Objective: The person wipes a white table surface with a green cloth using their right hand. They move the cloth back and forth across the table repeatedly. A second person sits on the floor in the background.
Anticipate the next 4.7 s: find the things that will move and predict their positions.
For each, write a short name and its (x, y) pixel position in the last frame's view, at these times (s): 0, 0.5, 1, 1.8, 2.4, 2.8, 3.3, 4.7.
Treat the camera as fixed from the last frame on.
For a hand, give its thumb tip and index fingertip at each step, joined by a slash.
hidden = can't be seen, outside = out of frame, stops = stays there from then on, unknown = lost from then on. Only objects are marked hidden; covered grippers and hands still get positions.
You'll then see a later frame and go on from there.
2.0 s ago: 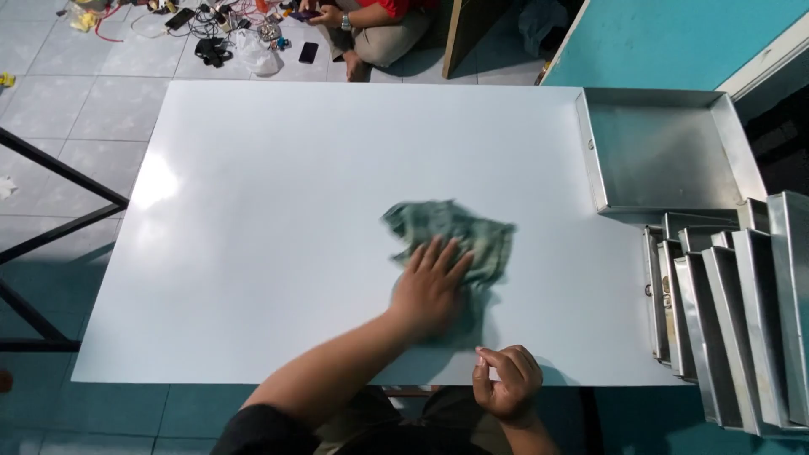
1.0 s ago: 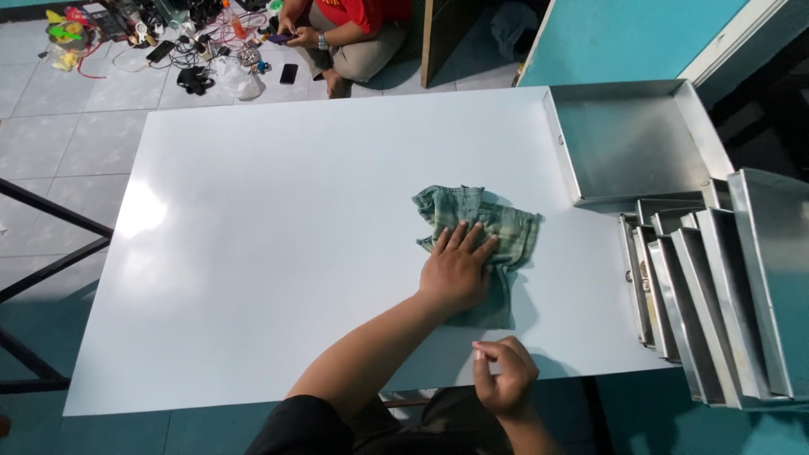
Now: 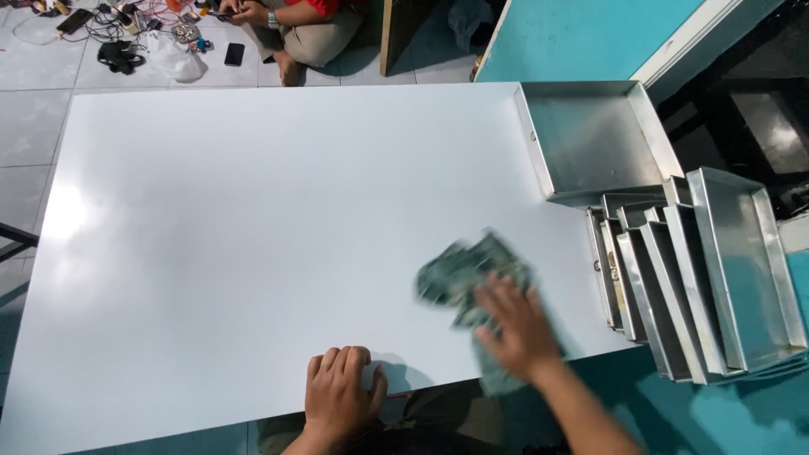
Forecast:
green cloth: (485, 293) (400, 279) (489, 229) (480, 208) (474, 257) (417, 188) (483, 210) (457, 293)
left hand: (377, 370)/(362, 367) (369, 363)/(362, 362) (370, 362)/(368, 361) (373, 368)/(371, 360) (373, 372)/(372, 360) (376, 371)/(370, 357) (378, 375)/(373, 360) (364, 375)/(362, 349)
right hand: (478, 327)/(475, 286) (382, 322)/(375, 275) (471, 256)/(473, 219) (464, 231)/(470, 194) (467, 286)/(467, 245) (396, 218)/(398, 179) (471, 230)/(480, 196) (450, 327)/(449, 284)

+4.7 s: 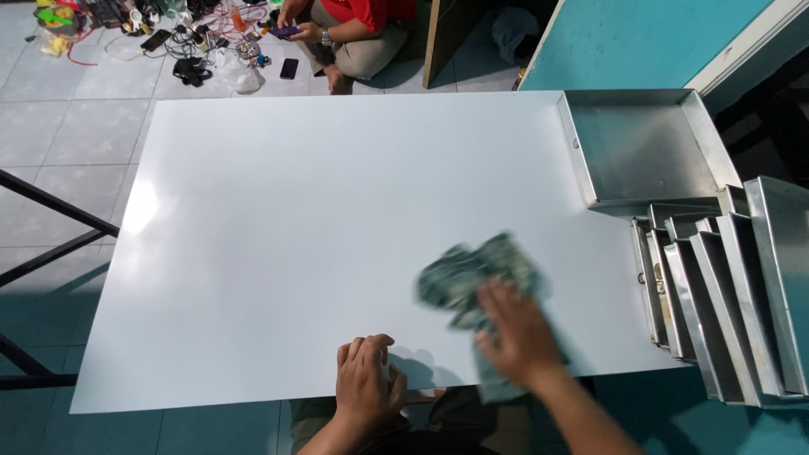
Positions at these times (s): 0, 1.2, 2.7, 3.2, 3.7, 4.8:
green cloth: (488, 297) (454, 258) (428, 244) (513, 267) (422, 313) (508, 236)
left hand: (391, 370)/(390, 345) (387, 361)/(389, 339) (375, 356)/(370, 336) (374, 360)/(372, 341) (369, 361)/(370, 343) (376, 360)/(374, 341)
right hand: (479, 331)/(480, 287) (430, 289)/(436, 246) (398, 274)/(406, 231) (502, 293)/(510, 257) (413, 361)/(409, 314) (489, 256)/(503, 223)

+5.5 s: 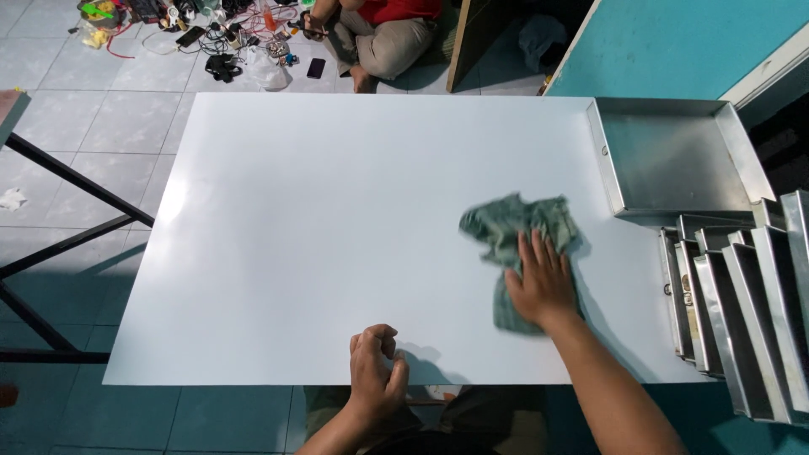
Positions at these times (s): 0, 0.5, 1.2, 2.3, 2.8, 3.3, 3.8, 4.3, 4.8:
green cloth: (525, 249) (410, 289) (403, 265) (485, 261) (411, 288) (459, 235) (513, 282) (482, 292) (548, 265)
right hand: (508, 267)/(521, 234) (403, 340)/(400, 289) (393, 306)/(388, 260) (479, 287)/(482, 246) (399, 329)/(400, 283) (434, 257)/(449, 220) (511, 310)/(509, 272) (471, 334)/(466, 291) (520, 288)/(529, 254)

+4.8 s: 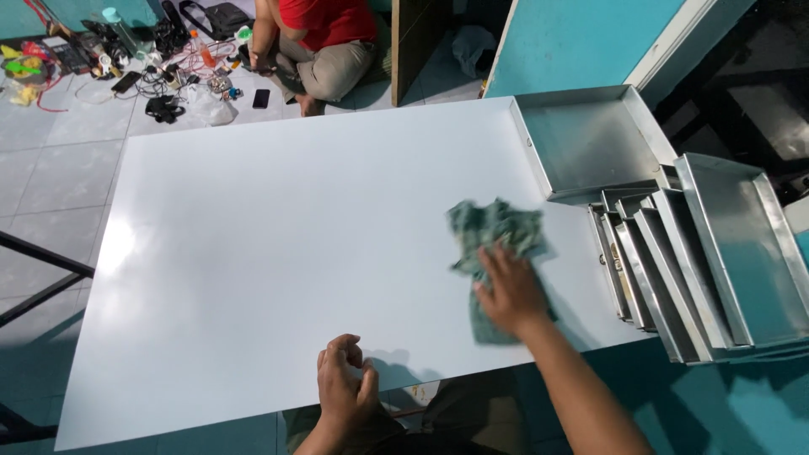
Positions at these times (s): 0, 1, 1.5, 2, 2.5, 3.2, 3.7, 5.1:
green cloth: (498, 255) (498, 273) (466, 266) (471, 218) (478, 235) (433, 258) (413, 206) (377, 281)
left hand: (365, 365)/(357, 343) (364, 367)/(359, 345) (366, 370)/(362, 347) (368, 368)/(365, 349) (371, 370)/(367, 349) (444, 334)/(434, 285) (440, 229)/(428, 198) (401, 319)/(401, 278)
right hand: (476, 282)/(480, 248) (499, 302)/(492, 263) (460, 303)/(454, 264) (444, 243)/(455, 210) (471, 257)/(470, 227) (481, 334)/(492, 295) (487, 338)/(495, 299) (485, 332)/(493, 294)

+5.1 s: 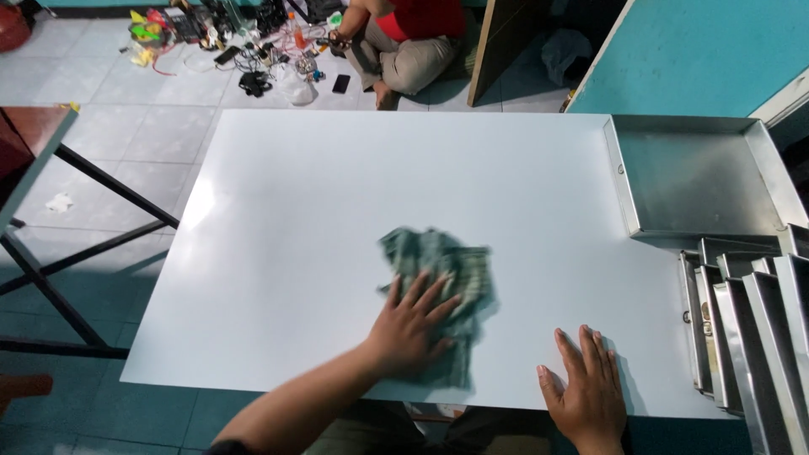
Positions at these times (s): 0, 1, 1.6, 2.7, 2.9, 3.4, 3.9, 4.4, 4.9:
green cloth: (437, 293) (402, 230) (371, 287) (383, 247) (286, 226) (319, 309) (339, 260) (446, 263) (356, 295)
left hand: (456, 339)/(463, 295) (413, 258)/(411, 228) (401, 327)/(395, 282) (398, 279)/(399, 244) (308, 240)/(293, 215) (361, 342)/(345, 299) (363, 287)/(353, 252) (464, 298)/(467, 264) (391, 330)/(375, 289)
right hand: (543, 370)/(558, 331) (550, 374)/(566, 335) (550, 366)/(567, 331) (553, 360)/(569, 326) stops

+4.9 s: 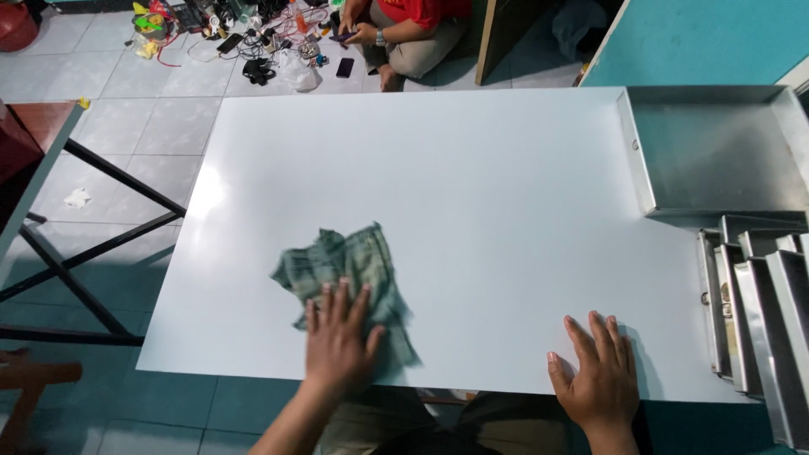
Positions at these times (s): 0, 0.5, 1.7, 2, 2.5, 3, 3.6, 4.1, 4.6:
green cloth: (346, 291) (414, 221) (372, 293) (487, 290) (410, 302) (443, 239) (476, 287) (407, 292) (480, 251)
left hand: (384, 326)/(365, 284) (438, 246)/(430, 211) (400, 337)/(389, 292) (507, 334)/(514, 292) (432, 350)/(426, 302) (463, 270)/(458, 233) (501, 328)/(502, 287) (433, 333)/(424, 287) (502, 287)/(498, 250)

